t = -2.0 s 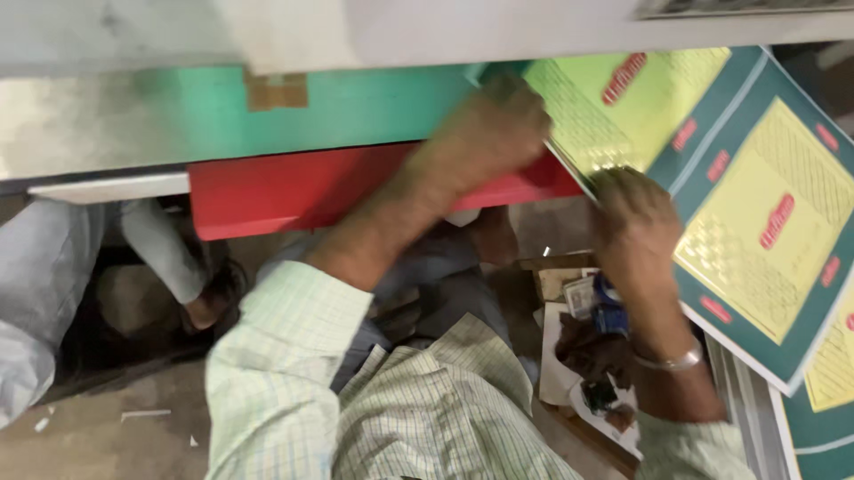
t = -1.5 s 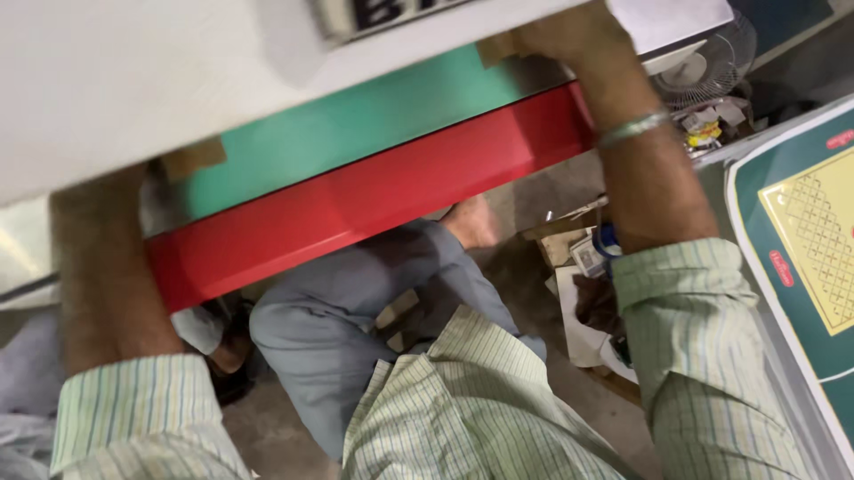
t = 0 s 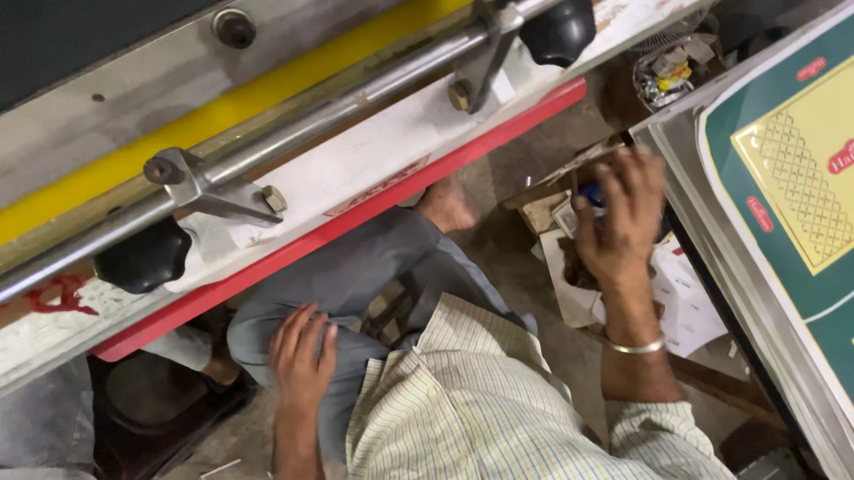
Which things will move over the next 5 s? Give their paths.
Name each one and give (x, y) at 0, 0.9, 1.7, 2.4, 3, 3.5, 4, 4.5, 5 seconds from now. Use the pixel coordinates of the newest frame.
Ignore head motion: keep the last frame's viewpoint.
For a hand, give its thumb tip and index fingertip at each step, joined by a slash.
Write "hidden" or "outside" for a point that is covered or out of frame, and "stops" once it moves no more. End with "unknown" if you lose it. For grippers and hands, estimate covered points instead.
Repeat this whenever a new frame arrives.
green and yellow printed sheet: (794, 213) outside outside (751, 193) (575, 86) hidden hidden hidden hidden
left hand: (332, 328)/(322, 317) (310, 255)/(305, 245) (314, 255)/(307, 246) (350, 261)/(341, 247) (449, 65)/(432, 63) (67, 110)/(32, 77) (156, 221)/(103, 187) (162, 238)/(134, 204) (345, 296)/(339, 285)
right hand: (580, 194)/(600, 164) (712, 226)/(747, 198) (788, 205)/(791, 194) (793, 184)/(792, 183) (461, 101)/(447, 78) outside (485, 5)/outside (530, 31)/(524, 3) (698, 174)/(750, 138)

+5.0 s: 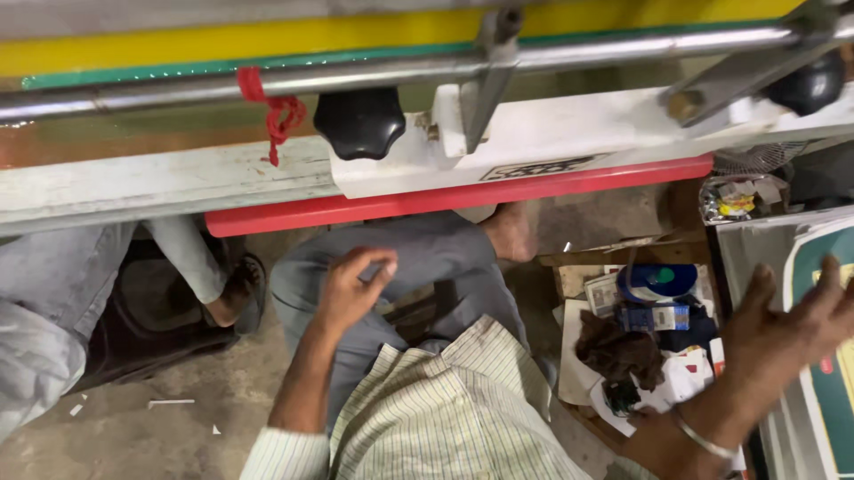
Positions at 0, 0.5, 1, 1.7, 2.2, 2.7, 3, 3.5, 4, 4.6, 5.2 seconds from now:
green and yellow printed sheet: (825, 320) (825, 320) outside outside outside (809, 259) (772, 222) (515, 64) hidden hidden hidden
left hand: (392, 265)/(390, 254) (384, 217)/(387, 208) (386, 218)/(389, 208) (377, 217)/(380, 208) (381, 216)/(385, 207) (425, 251)/(425, 236) (569, 214)/(604, 198) (324, 44)/(323, 14) (284, 105)/(260, 80) (313, 136)/(302, 111) (392, 288)/(382, 272)
right hand: (760, 277)/(820, 261) (797, 335)/(820, 331) (844, 366)/(846, 353) (813, 331)/(829, 319) (813, 331)/(831, 317) (806, 304)/(814, 289) (637, 173)/(643, 151) (685, 112)/(672, 99) (610, 70)/(616, 64) (641, 105)/(645, 91) (667, 211)/(683, 195)

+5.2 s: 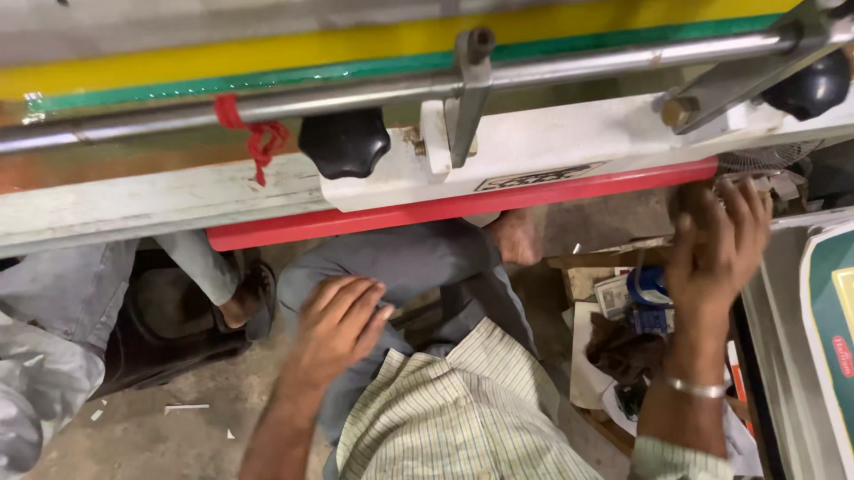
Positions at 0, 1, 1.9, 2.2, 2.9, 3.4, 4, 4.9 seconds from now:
green and yellow printed sheet: (830, 333) outside outside outside (818, 290) (631, 168) hidden hidden
left hand: (391, 299)/(379, 282) (401, 219)/(398, 215) (403, 224)/(400, 215) (403, 223)/(400, 213) (499, 285)/(503, 265) (461, 141)/(457, 134) (286, 116)/(270, 95) (342, 264)/(340, 237)
right hand: (686, 211)/(704, 192) (837, 338)/(844, 336) outside outside (760, 222)/(758, 199) (582, 207)/(571, 194) (584, 86)/(595, 77) (647, 167)/(657, 150)

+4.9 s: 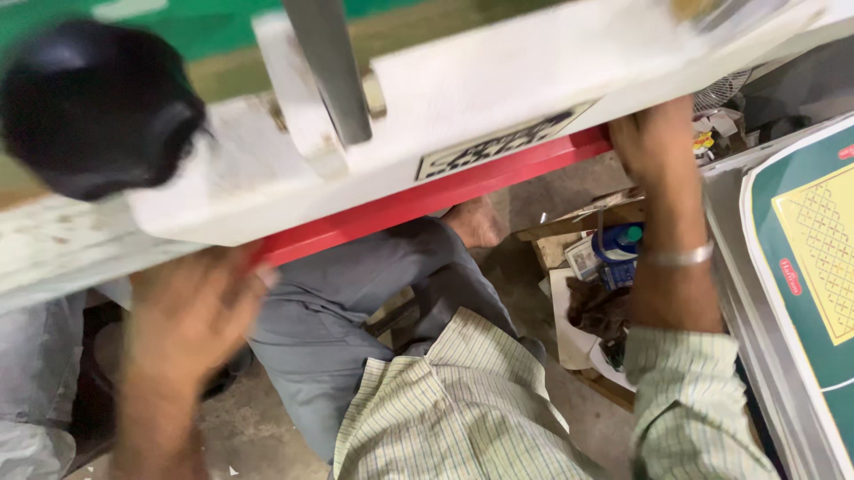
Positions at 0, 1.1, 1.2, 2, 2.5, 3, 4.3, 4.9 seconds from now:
green and yellow printed sheet: (807, 273) (812, 266) (810, 268) (828, 253) (812, 276) hidden hidden hidden
left hand: (268, 271)/(257, 239) (339, 239)/(342, 229) (338, 239)/(341, 229) (340, 237)/(342, 227) (338, 238)/(340, 229) (395, 276)/(394, 252) (178, 150)/(151, 130) (222, 196)/(202, 176)
right hand: (608, 90)/(616, 68) (767, 275)/(779, 272) (758, 272)/(778, 270) (798, 277)/(804, 264) (760, 270)/(774, 249) (781, 217)/(775, 204) unknown

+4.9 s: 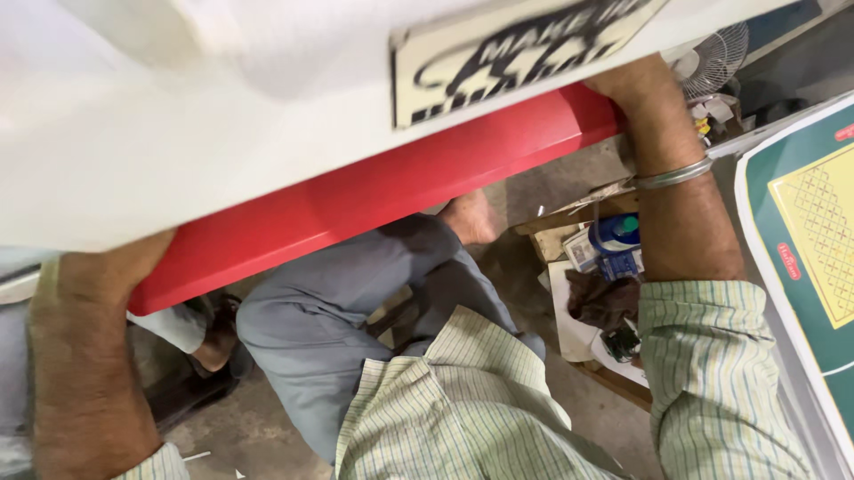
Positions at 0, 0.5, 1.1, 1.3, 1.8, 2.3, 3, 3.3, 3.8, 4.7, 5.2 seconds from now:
green and yellow printed sheet: (805, 260) (805, 260) outside outside outside outside outside outside (673, 214) outside hidden
left hand: (187, 179)/(164, 158) (397, 313)/(394, 292) (422, 194)/(416, 185) (480, 192)/(474, 183) unknown
right hand: (557, 45)/(560, 28) (609, 189)/(624, 159) (731, 310)/(746, 298) (727, 302)/(756, 284) (725, 261)/(732, 263) (743, 240)/(749, 238) (769, 292)/(781, 276) (820, 287)/(822, 275) (587, 106)/(587, 78) outside outside

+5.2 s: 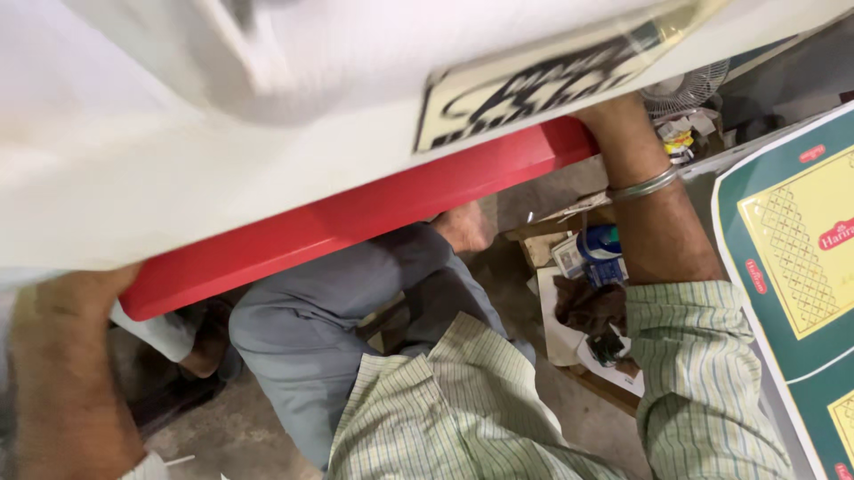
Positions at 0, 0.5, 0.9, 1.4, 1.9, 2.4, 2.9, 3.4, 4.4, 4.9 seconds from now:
green and yellow printed sheet: (798, 287) (798, 287) (798, 287) outside outside outside (816, 287) (776, 218) hidden hidden
left hand: (157, 193)/(117, 160) (219, 227)/(157, 185) (361, 338)/(354, 316) (327, 243)/(324, 236) (332, 247)/(328, 238) (332, 249)/(327, 240) (337, 244)/(331, 234) (437, 280)/(435, 268) (155, 103)/(147, 75) (219, 199)/(171, 175)
right hand: (543, 29)/(546, 19) (597, 37)/(605, 15) (604, 243)/(625, 222) (715, 264)/(746, 250) (803, 244)/(812, 240) (731, 242)/(740, 242) (754, 248)/(757, 252) (678, 175)/(681, 163) (504, 38)/(518, 26) (536, 66)/(544, 62)

